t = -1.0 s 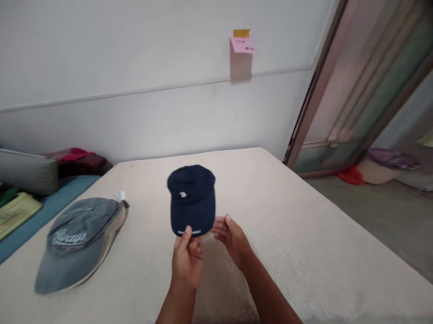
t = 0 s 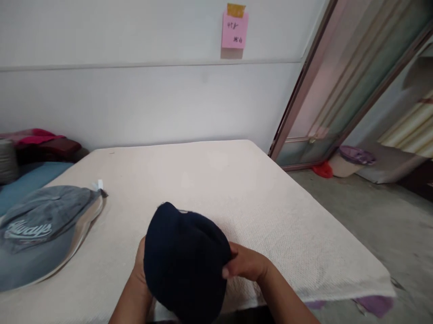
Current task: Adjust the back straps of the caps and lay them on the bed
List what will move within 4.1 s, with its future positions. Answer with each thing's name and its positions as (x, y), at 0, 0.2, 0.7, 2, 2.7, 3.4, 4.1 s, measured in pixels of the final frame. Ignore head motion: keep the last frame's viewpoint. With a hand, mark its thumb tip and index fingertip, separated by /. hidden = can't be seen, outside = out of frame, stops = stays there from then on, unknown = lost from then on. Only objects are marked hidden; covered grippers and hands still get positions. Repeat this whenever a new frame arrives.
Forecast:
navy baseball cap: (187, 263) (187, 273) (191, 263) (200, 275) (210, 280) (205, 286) (202, 289)
left hand: (165, 229)/(165, 231) (170, 231)/(176, 234) (167, 224)/(175, 225) (183, 229)/(190, 227) (200, 228)/(206, 230) (193, 227)/(197, 230) (185, 229)/(188, 231)
right hand: (227, 281)/(211, 262) (226, 238)/(212, 239) (220, 221)/(218, 213) (218, 217)/(218, 222) (231, 212)/(228, 213) (222, 218)/(219, 214) (216, 228)/(215, 225)

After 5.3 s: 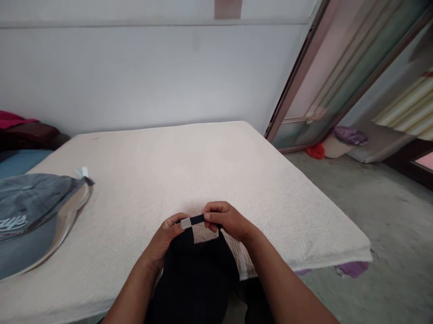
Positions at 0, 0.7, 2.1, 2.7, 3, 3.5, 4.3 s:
right hand: (204, 215)/(204, 220) (197, 217)/(200, 222) (198, 219)/(200, 223) (202, 209)/(199, 220) (200, 218)/(201, 221) (204, 216)/(198, 212) (201, 219)/(200, 215)

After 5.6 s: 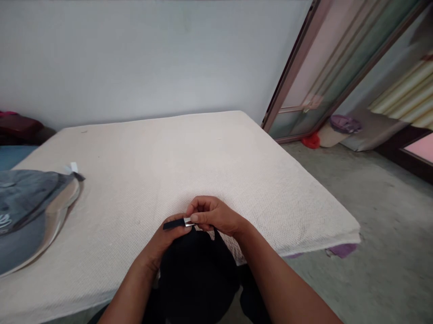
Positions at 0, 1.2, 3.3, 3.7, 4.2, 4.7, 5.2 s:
navy baseball cap: (198, 274) (196, 274) (198, 237) (204, 228) (169, 193) (231, 150) (251, 152)
left hand: (194, 226)/(199, 220) (187, 218)/(196, 225) (167, 205)/(180, 203) (172, 207)/(180, 201) (137, 196)/(138, 182) (172, 195)/(177, 192) (185, 198)/(188, 195)
right hand: (192, 218)/(190, 215) (193, 215)/(190, 213) (217, 186)/(214, 184) (225, 176)/(219, 181) (205, 204)/(199, 199) (252, 169)/(253, 168) (268, 168)/(271, 168)

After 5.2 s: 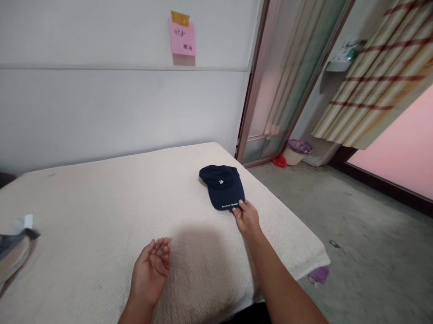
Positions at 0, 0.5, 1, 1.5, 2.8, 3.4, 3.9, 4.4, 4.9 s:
navy baseball cap: (222, 185) (225, 181) (230, 179) (228, 179) (228, 173) stops
left hand: (158, 244)/(161, 241) (163, 242)/(166, 239) (162, 243)/(165, 240) (164, 243)/(167, 239) (166, 242)/(167, 238) (129, 254)/(127, 253) outside outside outside
right hand: (238, 200)/(241, 199) (239, 196)/(242, 195) (243, 197)/(249, 192) (240, 197)/(245, 191) (238, 183)/(242, 180) unknown

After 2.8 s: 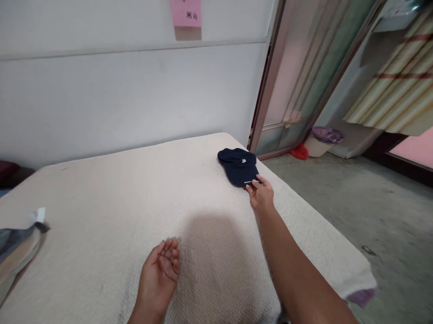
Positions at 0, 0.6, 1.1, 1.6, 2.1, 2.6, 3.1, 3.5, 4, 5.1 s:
gray "Always" baseball cap: (12, 240) (12, 240) (12, 240) (12, 240) (12, 240) outside outside outside (51, 256) outside
left hand: (168, 246)/(169, 242) (127, 258)/(125, 258) outside outside outside outside outside outside (32, 307)/(30, 311) (67, 295)/(71, 286)

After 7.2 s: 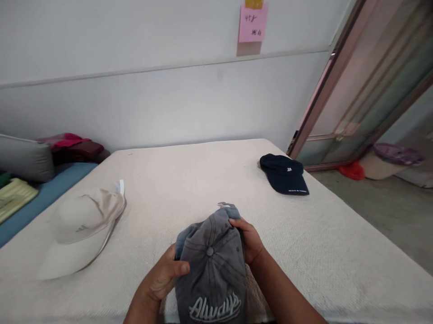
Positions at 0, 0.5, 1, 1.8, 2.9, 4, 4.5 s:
gray "Always" baseball cap: (212, 267) (209, 265) (201, 266) (209, 268) (209, 279) (216, 289) (216, 292)
left hand: (189, 265)/(199, 240) (182, 253)/(188, 225) (169, 226)/(180, 221) (194, 235)/(193, 222) (184, 225)/(188, 221) (207, 229)/(207, 228) (205, 229)/(205, 226)
right hand: (231, 221)/(224, 207) (228, 222)/(221, 207) (224, 226)/(218, 210) (232, 213)/(227, 206) (218, 220)/(214, 226) (212, 225)/(213, 226) (210, 224)/(212, 230)

